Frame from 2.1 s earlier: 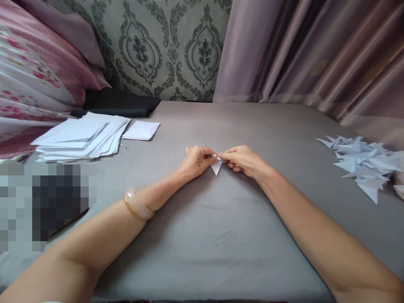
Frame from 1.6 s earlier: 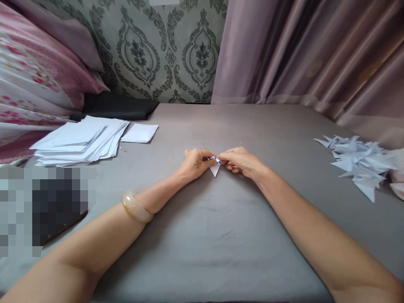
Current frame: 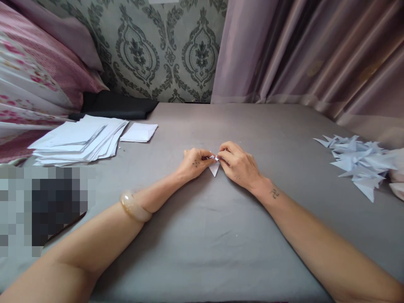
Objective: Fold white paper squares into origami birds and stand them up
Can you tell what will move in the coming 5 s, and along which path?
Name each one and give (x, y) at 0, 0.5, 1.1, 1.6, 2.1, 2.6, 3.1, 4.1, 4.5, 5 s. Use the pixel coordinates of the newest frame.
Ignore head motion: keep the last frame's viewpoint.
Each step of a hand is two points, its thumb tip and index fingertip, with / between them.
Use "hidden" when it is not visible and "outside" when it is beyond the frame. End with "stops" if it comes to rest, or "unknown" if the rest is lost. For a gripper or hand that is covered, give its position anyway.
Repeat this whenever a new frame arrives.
white origami bird: (214, 166) (214, 165) (214, 165) (213, 161) (212, 156) (212, 159) stops
left hand: (215, 159)/(216, 162) (216, 160)/(217, 162) (217, 159)/(216, 162) (214, 154)/(215, 157) (209, 156)/(208, 153) (211, 155)/(211, 156) stops
right hand: (221, 158)/(218, 161) (223, 159)/(219, 161) (222, 159)/(219, 160) (227, 155)/(222, 153) (224, 155)/(217, 152) (219, 155)/(214, 153) (213, 151)/(216, 156) (215, 152)/(218, 156) (215, 154)/(220, 156) (219, 152)/(220, 150)

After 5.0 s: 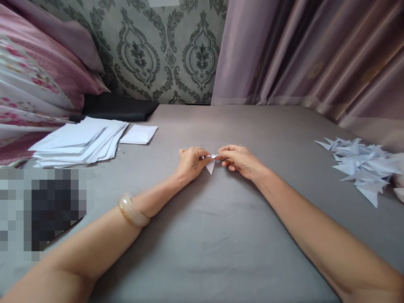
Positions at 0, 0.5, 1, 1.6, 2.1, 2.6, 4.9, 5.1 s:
white origami bird: (211, 164) (211, 163) (211, 163) (213, 163) (206, 156) (211, 155) hidden (271, 121)
left hand: (212, 158)/(213, 160) (212, 158)/(214, 159) (214, 158)/(214, 161) (216, 157)/(215, 160) (205, 155)/(201, 152) (209, 157)/(206, 156) (200, 153)/(201, 155) (200, 153)/(200, 155)
right hand: (218, 155)/(219, 153) (219, 157)/(216, 157) (221, 156)/(215, 159) (221, 156)/(217, 157) (227, 156)/(220, 156) (220, 158)/(217, 159) unknown

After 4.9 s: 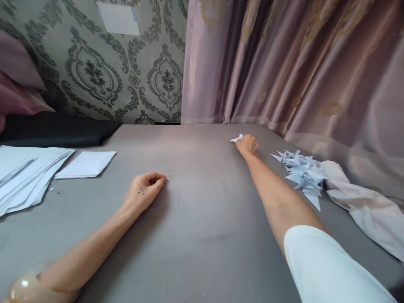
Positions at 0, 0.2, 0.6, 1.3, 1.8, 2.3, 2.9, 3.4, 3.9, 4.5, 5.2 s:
left hand: (164, 179)/(167, 180) (164, 179)/(166, 180) (163, 179)/(166, 180) (164, 181)/(163, 176) (165, 180)/(163, 175) (163, 182)/(163, 177) (165, 182)/(164, 177) (164, 182)/(165, 176) (162, 181)/(165, 178) (112, 166)/(94, 155) (104, 163)/(89, 152)

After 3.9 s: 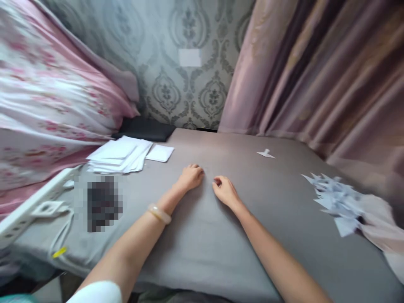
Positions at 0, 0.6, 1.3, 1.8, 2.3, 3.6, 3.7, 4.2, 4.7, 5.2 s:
white paper square: (160, 152) (160, 152) (160, 152) (163, 151) (161, 143) (212, 186) (214, 186) (212, 186) (214, 180) (213, 179)
left hand: (201, 174)/(203, 173) (170, 157)/(161, 148) (168, 155)/(160, 146) (167, 155)/(160, 148) (162, 145)/(160, 146) (204, 182)/(205, 177) (203, 183)/(206, 183) (197, 190)/(205, 185) (205, 181)/(201, 184) (205, 181)/(199, 184)
right hand: (214, 182)/(213, 179) (209, 185)/(207, 182) (210, 184)/(207, 183) (209, 185)/(207, 183) (210, 185)/(207, 184) (225, 183)/(221, 178) (228, 187)/(219, 185) (227, 197)/(220, 188) (223, 184)/(225, 190) (222, 183)/(225, 187)

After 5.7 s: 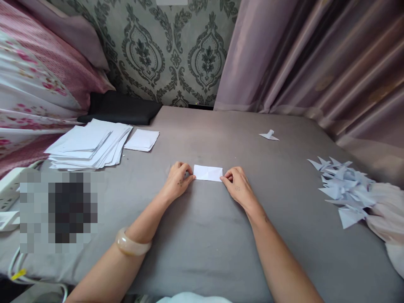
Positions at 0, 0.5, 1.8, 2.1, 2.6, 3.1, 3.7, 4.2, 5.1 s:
white paper square: (208, 173) (210, 173) (210, 175) (213, 172) (210, 177) (213, 180) (214, 177) stops
left hand: (194, 176)/(192, 175) (201, 179)/(209, 177) (205, 182)/(202, 174) (208, 178)/(207, 176) (203, 176)/(203, 170) (202, 182)/(208, 182) (208, 181)/(207, 182) stops
right hand: (222, 177)/(225, 179) (223, 178)/(215, 178) (227, 180)/(218, 177) (230, 172)/(226, 167) (213, 175)/(219, 169) (220, 179)/(217, 178) (219, 183)/(220, 188) (218, 179)/(221, 186) (218, 179)/(222, 186)

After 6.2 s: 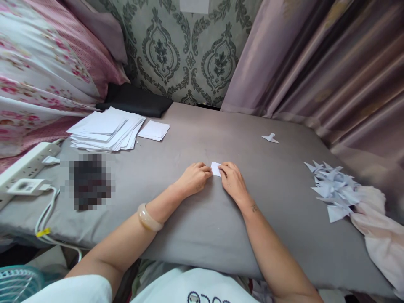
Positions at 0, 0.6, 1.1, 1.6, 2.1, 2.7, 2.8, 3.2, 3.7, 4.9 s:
left hand: (206, 177)/(212, 178) (216, 175)/(216, 173) (212, 162)/(212, 168) (210, 179)/(219, 175) (215, 178)/(216, 177) (214, 173)/(212, 177) (214, 172)/(212, 176) (215, 171)/(212, 176) (215, 172)/(210, 175) (212, 173)/(208, 172)
right hand: (222, 170)/(216, 169) (226, 171)/(220, 167) (226, 168)/(225, 163) (225, 173)/(225, 172) (232, 179)/(224, 174) (224, 174)/(223, 178) (224, 173)/(223, 178) (223, 172)/(226, 178) (223, 172)/(226, 177) (227, 176)/(230, 178)

